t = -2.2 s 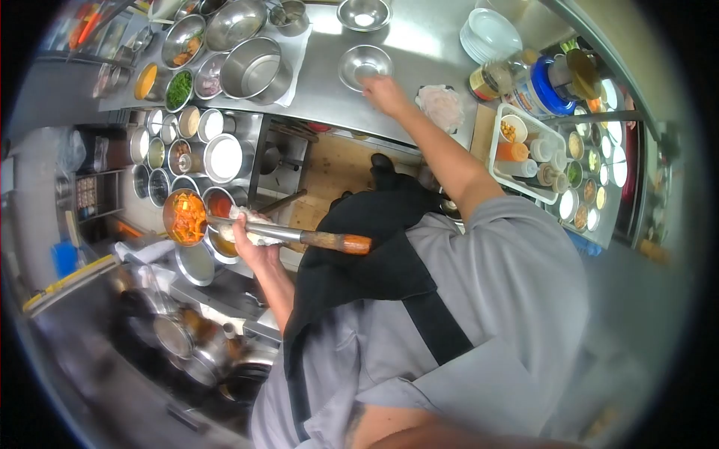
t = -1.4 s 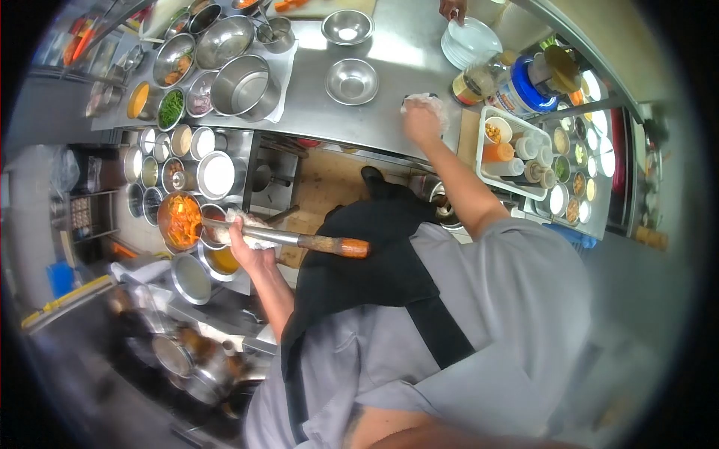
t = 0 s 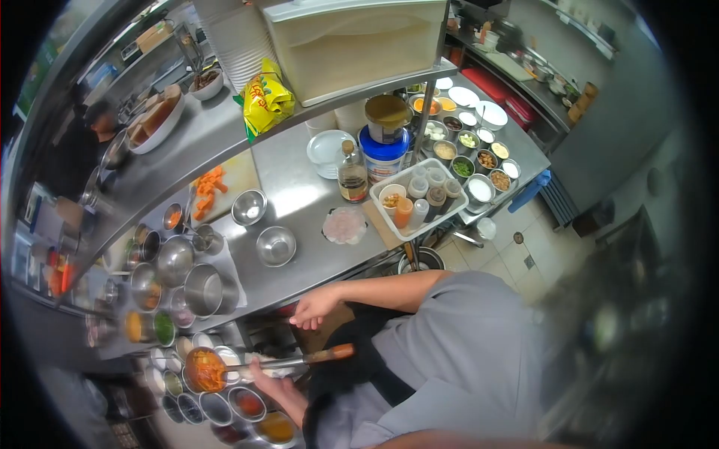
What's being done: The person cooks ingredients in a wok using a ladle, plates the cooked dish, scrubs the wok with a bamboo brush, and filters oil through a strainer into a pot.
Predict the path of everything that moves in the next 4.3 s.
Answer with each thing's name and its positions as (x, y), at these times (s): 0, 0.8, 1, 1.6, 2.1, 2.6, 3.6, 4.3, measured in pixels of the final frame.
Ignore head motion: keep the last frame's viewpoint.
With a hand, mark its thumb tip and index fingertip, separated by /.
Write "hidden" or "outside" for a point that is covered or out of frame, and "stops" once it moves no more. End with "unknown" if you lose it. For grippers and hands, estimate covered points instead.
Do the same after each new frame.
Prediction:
steel ladle with wooden handle: (264, 364) (268, 382) (272, 385) (264, 380) (269, 367) (281, 335) (289, 309) (284, 233)
white cloth: (265, 368) (269, 383) (268, 385) (269, 377) (289, 368) (297, 381) (301, 374) (300, 369)
portion of orange stir-fry: (206, 369) (211, 385) (211, 388) (209, 391) (214, 372) (225, 333) (227, 298) (242, 214)
left hand: (253, 359)/(257, 356) (255, 375)/(262, 373) (260, 376)/(261, 372) (262, 369)/(263, 365) (271, 358)/(280, 350) (292, 370)/(293, 366) (294, 362)/(301, 361) (295, 355)/(300, 355)
right hand: (293, 321)/(303, 328) (343, 241)/(340, 233) (330, 256)/(332, 245) (286, 373)/(291, 385) (297, 365)/(301, 376) (313, 341)/(314, 351) (318, 315)/(314, 328) (296, 237)/(291, 249)

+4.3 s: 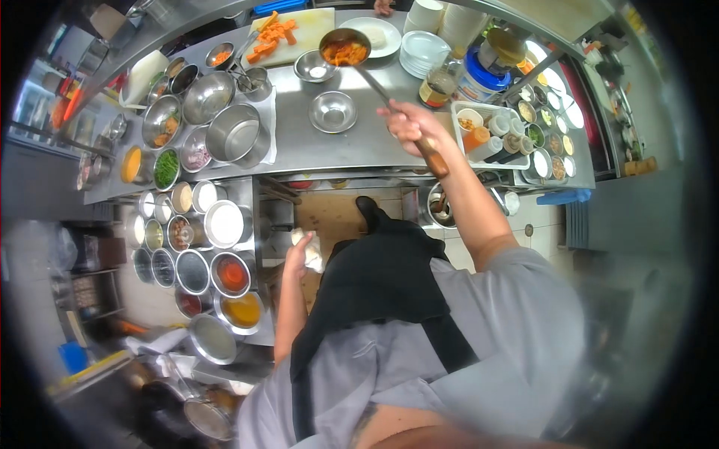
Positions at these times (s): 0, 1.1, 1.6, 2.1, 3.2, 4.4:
steel ladle with wooden handle: (381, 93) (361, 68) (362, 65) (362, 64) (364, 69) (376, 65)
white cloth: (308, 251) (313, 243) (315, 243) (317, 243) (314, 241) (341, 121)
portion of orange stir-fry: (344, 53) (350, 39) (348, 39) stops
left hand: (309, 234)/(313, 237) (315, 229)/(317, 229) (317, 229)/(317, 229) (318, 228)/(318, 229) (316, 225)/(317, 226) (343, 109)/(343, 111)
right hand: (392, 103)/(380, 113) (356, 80)/(362, 85) (358, 82)/(364, 87) (357, 79)/(364, 84) (363, 84)/(367, 91) (382, 87)/(388, 78)

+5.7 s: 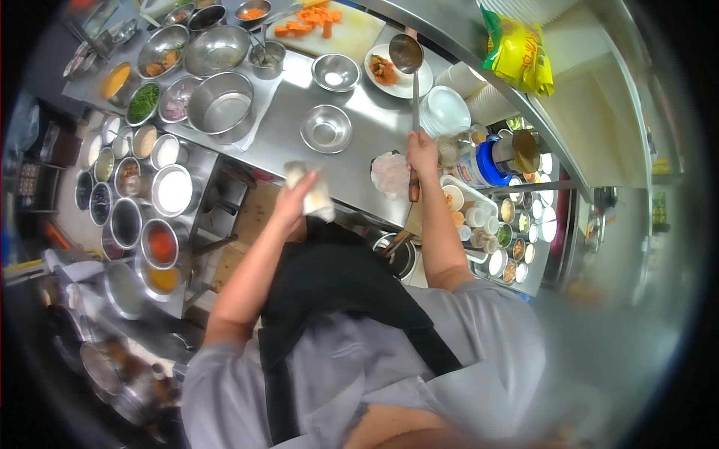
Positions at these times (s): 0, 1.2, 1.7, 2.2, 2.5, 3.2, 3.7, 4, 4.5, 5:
steel ladle with wooden handle: (416, 107) (122, 424) (151, 438) (155, 441) (138, 435) (131, 431) (151, 445) (133, 427) (127, 418) (137, 444)
white cloth: (310, 192) (191, 399) (234, 421) (228, 430) (210, 432) (202, 425) (218, 431) (212, 430) (207, 419) (214, 432)
left hand: (312, 174)/(315, 170) (186, 402)/(183, 395) (234, 426)/(236, 423) (230, 440)/(227, 436) (209, 440)/(204, 434) (200, 432)/(196, 426) (216, 436)/(214, 432) (210, 435)/(209, 430) (207, 425)/(207, 422) (212, 436)/(210, 432)
right hand: (414, 132)/(414, 131) (135, 417)/(134, 409) (154, 434)/(154, 431) (155, 440)/(153, 442) (140, 430)/(138, 424) (125, 426)/(130, 429) (137, 434)/(144, 434) (136, 419)/(136, 413) (124, 415)/(126, 415) (122, 433)/(132, 436)

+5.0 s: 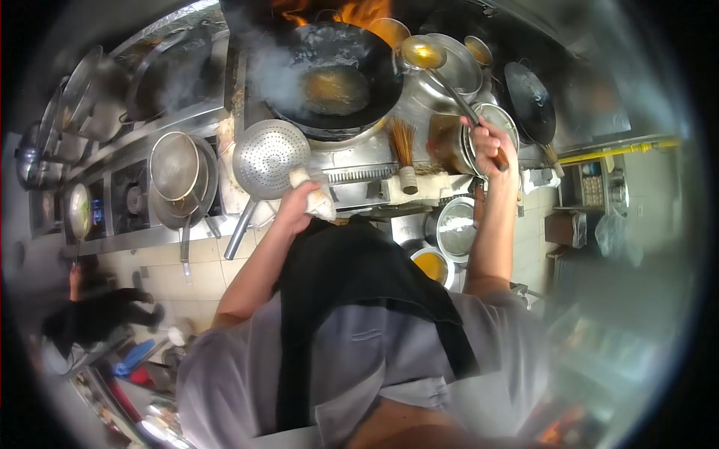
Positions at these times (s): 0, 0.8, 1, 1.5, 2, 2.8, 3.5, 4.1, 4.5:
steel ladle with wooden handle: (456, 97) (348, 128) (323, 121) (331, 120) (340, 120) (336, 121) (320, 115) stops
white cloth: (315, 195) (347, 157) (328, 154) (314, 152) (319, 140) (316, 142) (305, 138) stops
bamboo wok brush: (403, 154) (403, 154) (402, 145) (421, 133) (336, 69) (334, 81) (335, 67) (329, 69) (325, 88)
left hand: (316, 183)/(321, 182) (349, 154)/(371, 154) (338, 151)/(342, 154) (317, 141)/(330, 144) (321, 131)/(338, 134) (319, 135)/(331, 141) (311, 136)/(316, 142) (311, 132)/(318, 140) (314, 138)/(316, 144)
right hand: (484, 118)/(467, 120) (374, 154)/(364, 171) (392, 154)/(400, 173) (427, 153)/(424, 150) (366, 73)/(362, 72) (358, 85)/(355, 85) (361, 79)/(358, 77) (359, 78)/(356, 77) (356, 98)/(347, 89)

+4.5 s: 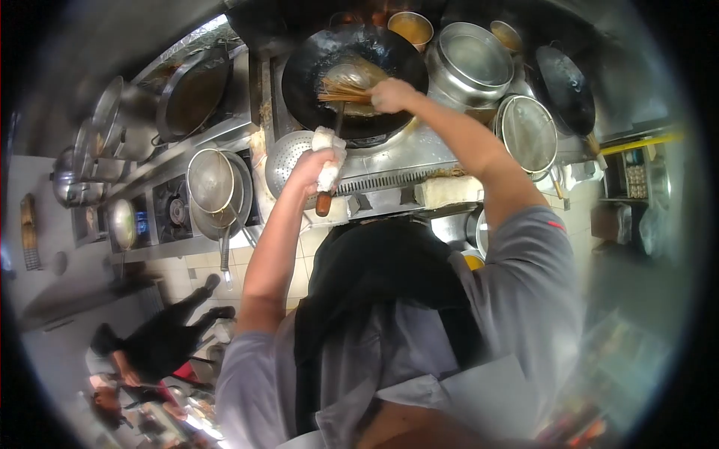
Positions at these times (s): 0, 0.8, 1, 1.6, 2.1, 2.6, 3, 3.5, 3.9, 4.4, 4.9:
steel ladle with wooden handle: (337, 130) (337, 121) (347, 124) (334, 121) (297, 115) (289, 110) (286, 98) (291, 92) (294, 104) (290, 107) (297, 127)
white cloth: (328, 158) (304, 140) (313, 144) (306, 135) (281, 157) (261, 157) (252, 162) (276, 151) (277, 163) (272, 174) (274, 165)
bamboo wok brush: (351, 93) (372, 69) (352, 93) (378, 59) (394, 0) (361, 11) (394, 0) (409, 38) (411, 51) (414, 33) (348, 66)
left hand: (334, 154)/(337, 159) (304, 136)/(324, 134) (311, 136)/(330, 137) (307, 127)/(322, 137) (277, 166)/(279, 151) (251, 167)/(256, 148) (250, 170)/(252, 154) (284, 155)/(278, 144) (286, 168)/(286, 155) (279, 176)/(276, 164) (267, 171)/(271, 158)
right hand: (379, 104)/(369, 95) (400, 75)/(389, 70) (380, 85)/(372, 85) (399, 72)/(399, 72) (426, 33)/(424, 5) (415, 48)/(410, 32) (445, 28)/(444, 19) (431, 75)/(433, 53) (431, 79)/(432, 62) (441, 62)/(441, 52) (373, 68)/(362, 61)

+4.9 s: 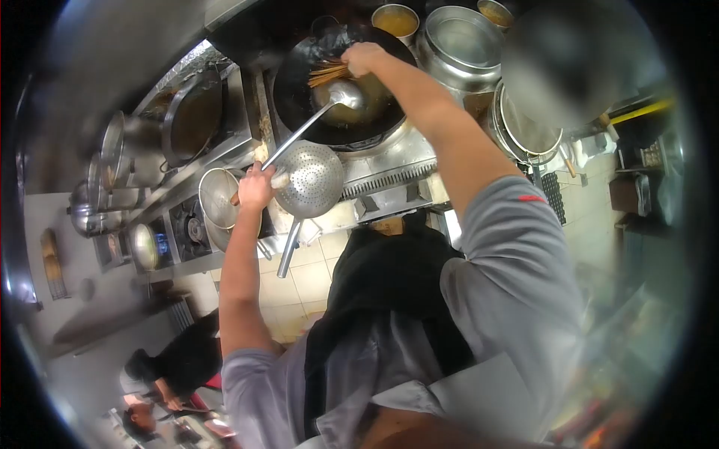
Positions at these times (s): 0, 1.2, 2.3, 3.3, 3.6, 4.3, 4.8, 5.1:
steel ladle with wooden handle: (292, 139) (276, 119) (293, 149) (335, 147) (337, 143) (301, 127) (270, 111) (272, 102)
white cloth: (275, 180) (269, 180) (286, 208) (326, 171) (317, 156) (299, 155) (258, 171) (244, 162)
bamboo wok brush: (333, 72) (389, 12) (405, 38) (330, 93) (344, 70) (374, 31) (378, 1) (410, 30)
left hand: (269, 186)/(271, 173) (277, 183)/(274, 172) (289, 200)/(287, 186) (327, 165)/(338, 170) (317, 149)/(329, 150) (300, 168)/(298, 154) (256, 177)/(256, 162) (239, 166)/(240, 154)
right hand: (358, 69)/(347, 64) (411, 71)/(410, 45) (419, 67)/(417, 51) (357, 105)/(350, 94) (372, 70)/(367, 71) (398, 31)/(399, 24) (422, 22)/outside (439, 22)/(415, 5)

